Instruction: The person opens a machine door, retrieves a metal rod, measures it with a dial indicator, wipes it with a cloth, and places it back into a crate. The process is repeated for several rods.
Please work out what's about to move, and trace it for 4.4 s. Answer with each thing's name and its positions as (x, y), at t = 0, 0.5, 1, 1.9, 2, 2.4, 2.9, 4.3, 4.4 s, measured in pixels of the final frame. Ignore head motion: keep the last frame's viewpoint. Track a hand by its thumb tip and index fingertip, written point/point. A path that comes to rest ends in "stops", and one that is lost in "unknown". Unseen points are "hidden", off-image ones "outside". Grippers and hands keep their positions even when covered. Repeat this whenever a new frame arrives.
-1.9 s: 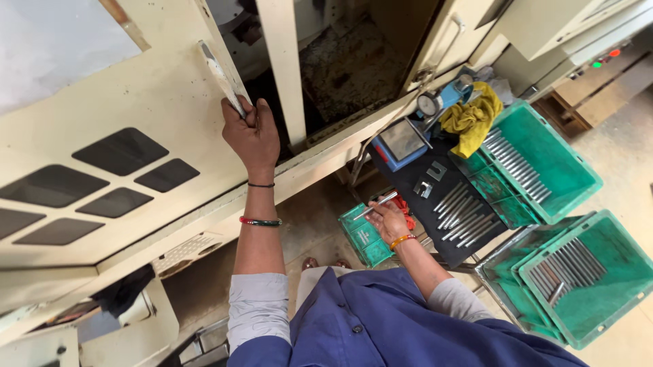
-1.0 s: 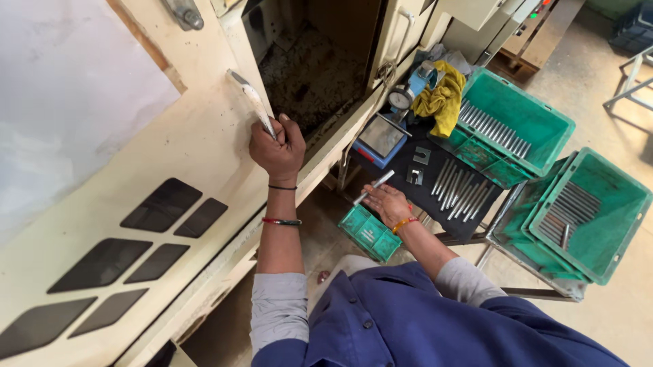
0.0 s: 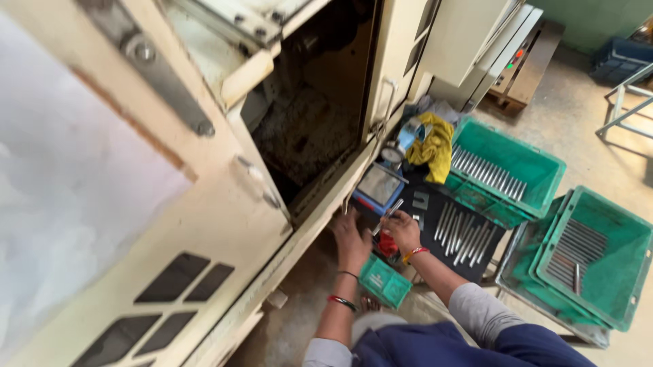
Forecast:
shiny metal rod: (388, 217) (383, 193) (383, 189) (384, 182) (385, 181) (385, 180) (385, 179) (376, 244) (375, 258)
left hand: (367, 228)/(352, 205) (380, 193)/(382, 188) (382, 191)/(380, 188) (383, 185)/(381, 181) (382, 184)/(382, 180) (382, 182)/(382, 180) (382, 180)/(382, 179) (390, 248)/(383, 246) (391, 262)/(383, 259)
right hand: (382, 216)/(384, 208) (381, 194)/(381, 190) (381, 193)/(381, 188) (382, 185)/(382, 180) (381, 185)/(382, 179) (382, 184)/(383, 178) (381, 183)/(383, 179) (409, 201)/(427, 189) (405, 202)/(429, 186)

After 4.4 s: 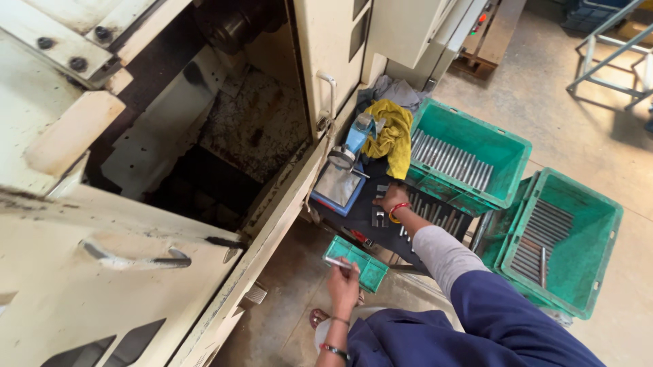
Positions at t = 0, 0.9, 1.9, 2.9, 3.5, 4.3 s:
shiny metal rod: (339, 263) (311, 295) (302, 299) outside (209, 359) (248, 344)
light steel U-shaped snap gauge: (382, 191) (383, 201) (376, 221) (236, 362) (253, 346) (269, 322)
dark steel snap gauge: (380, 218) (380, 218) (373, 225) (288, 301) (289, 317) (289, 314)
left hand: (356, 266)/(347, 263) (329, 293)/(319, 290) (321, 296)/(309, 294) (224, 352)/outside (241, 340)/(229, 359) (249, 359)/(233, 349)
right hand: (368, 198)/(392, 178) (369, 202)/(385, 192) (366, 236)/(374, 224) (267, 291)/(272, 298) (264, 305)/(266, 316) (259, 297)/(265, 312)

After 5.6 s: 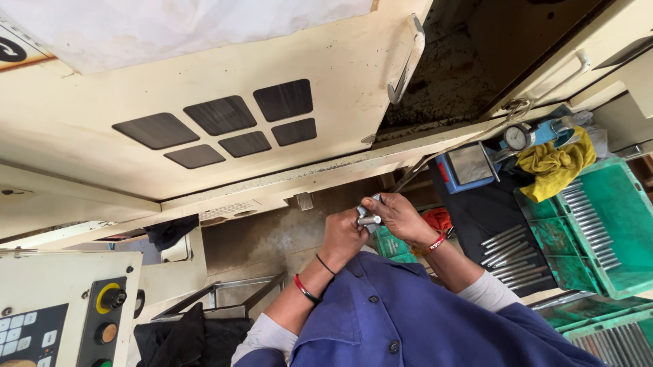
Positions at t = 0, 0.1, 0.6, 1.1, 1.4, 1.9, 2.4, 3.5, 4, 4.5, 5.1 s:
shiny metal rod: (367, 220) (368, 216) (369, 216) (370, 209) (374, 212) (381, 242) (382, 254) (380, 234) (333, 211) (376, 204) (376, 210)
light steel U-shaped snap gauge: (364, 212) (364, 210) (367, 221) (365, 217) (368, 220) (373, 239) (376, 252) (409, 192) (375, 233) (384, 236) (393, 244)
dark steel snap gauge: hidden hidden hidden hidden hidden hidden hidden (400, 208) (361, 200) (375, 210) (378, 216)
left hand: (364, 222)/(362, 221) (361, 218)/(358, 217) (364, 224)/(361, 225) (371, 218)/(366, 214) (371, 220)/(369, 215) (395, 257)/(369, 250) (393, 268)/(371, 267) (370, 230)/(372, 222) (358, 211)/(351, 211) (361, 217)/(365, 201) (368, 222)/(362, 212)
right hand: (365, 199)/(367, 212) (368, 195)/(366, 211) (366, 197)/(368, 214) (372, 199)/(364, 210) (375, 195)/(368, 214) (366, 213)/(372, 236) (361, 234)/(371, 248) (406, 174)/(402, 196) (375, 193)/(359, 205) (379, 188)/(369, 208) (376, 194)/(373, 220)

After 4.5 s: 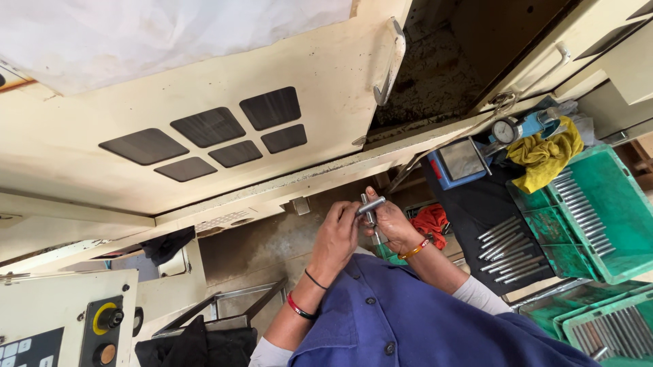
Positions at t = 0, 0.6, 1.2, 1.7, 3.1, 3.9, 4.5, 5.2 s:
shiny metal rod: (369, 206) (371, 212) (371, 217) (375, 224) (356, 222) (421, 206) (568, 204) (586, 188)
light steel U-shaped snap gauge: (379, 238) (387, 246) hidden hidden (436, 238) (484, 213) stops
dark steel snap gauge: (368, 212) (370, 218) (369, 222) (371, 228) (439, 216) (484, 196) stops
left hand: (356, 220)/(358, 204) (363, 224)/(357, 214) (367, 229)/(364, 221) (387, 246)/(364, 236) (370, 219)/(358, 235) (425, 217)/(423, 204) (507, 212)/(513, 212) (542, 201)/(556, 194)
right hand: (373, 190)/(364, 209) (369, 195)/(368, 222) (366, 194)/(368, 225) (358, 199)/(363, 228) (446, 209)/(440, 226) (415, 209)/(400, 208) (567, 198)/(571, 194) (585, 180)/(592, 178)

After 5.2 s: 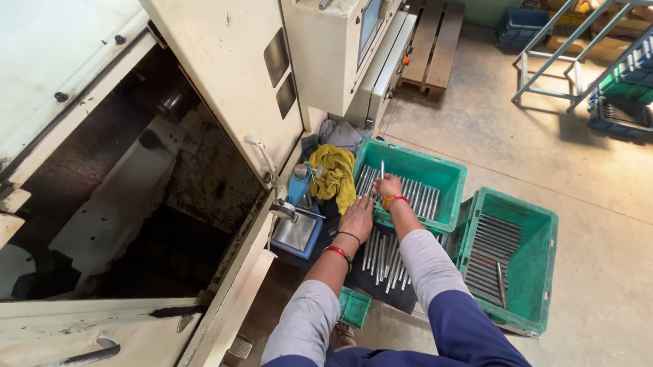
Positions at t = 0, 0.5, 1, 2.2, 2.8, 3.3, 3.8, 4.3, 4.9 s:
metal rod: hidden hidden hidden hidden hidden (353, 259) (186, 314) (142, 314) (149, 318)
left hand: (368, 211)/(372, 196) (363, 211)/(371, 195) (365, 210)/(372, 195) (296, 339)/(293, 330) (290, 356)/(288, 348) outside/(267, 366) outside outside outside
right hand: (376, 172)/(380, 165) (358, 189)/(374, 168) (360, 194)/(376, 164) (360, 271)/(366, 234) (361, 275)/(356, 221) (334, 262)/(337, 268) (152, 329)/(134, 300) (111, 326)/(126, 323) (114, 327)/(125, 321)

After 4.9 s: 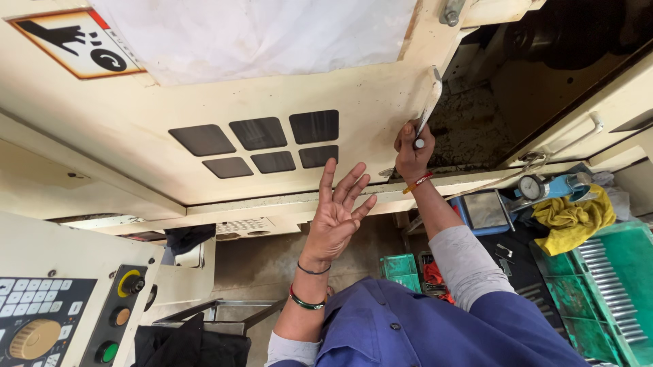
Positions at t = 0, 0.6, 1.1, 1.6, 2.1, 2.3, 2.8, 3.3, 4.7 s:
left hand: (359, 224)/(333, 159) (370, 223)/(326, 164) (373, 228)/(336, 173) (368, 223)/(337, 171) (403, 222)/(365, 162) (418, 210)/(408, 163) (471, 140)/(462, 104) (457, 120)/(456, 113) (552, 323)/(609, 320)
right hand: (409, 127)/(403, 132) (407, 127)/(403, 132) (408, 128)/(402, 133) (406, 127)/(402, 133) (406, 127)/(401, 133) (404, 128)/(400, 134) (433, 134)/(413, 116) (398, 133)/(382, 121) (398, 130)/(399, 134)

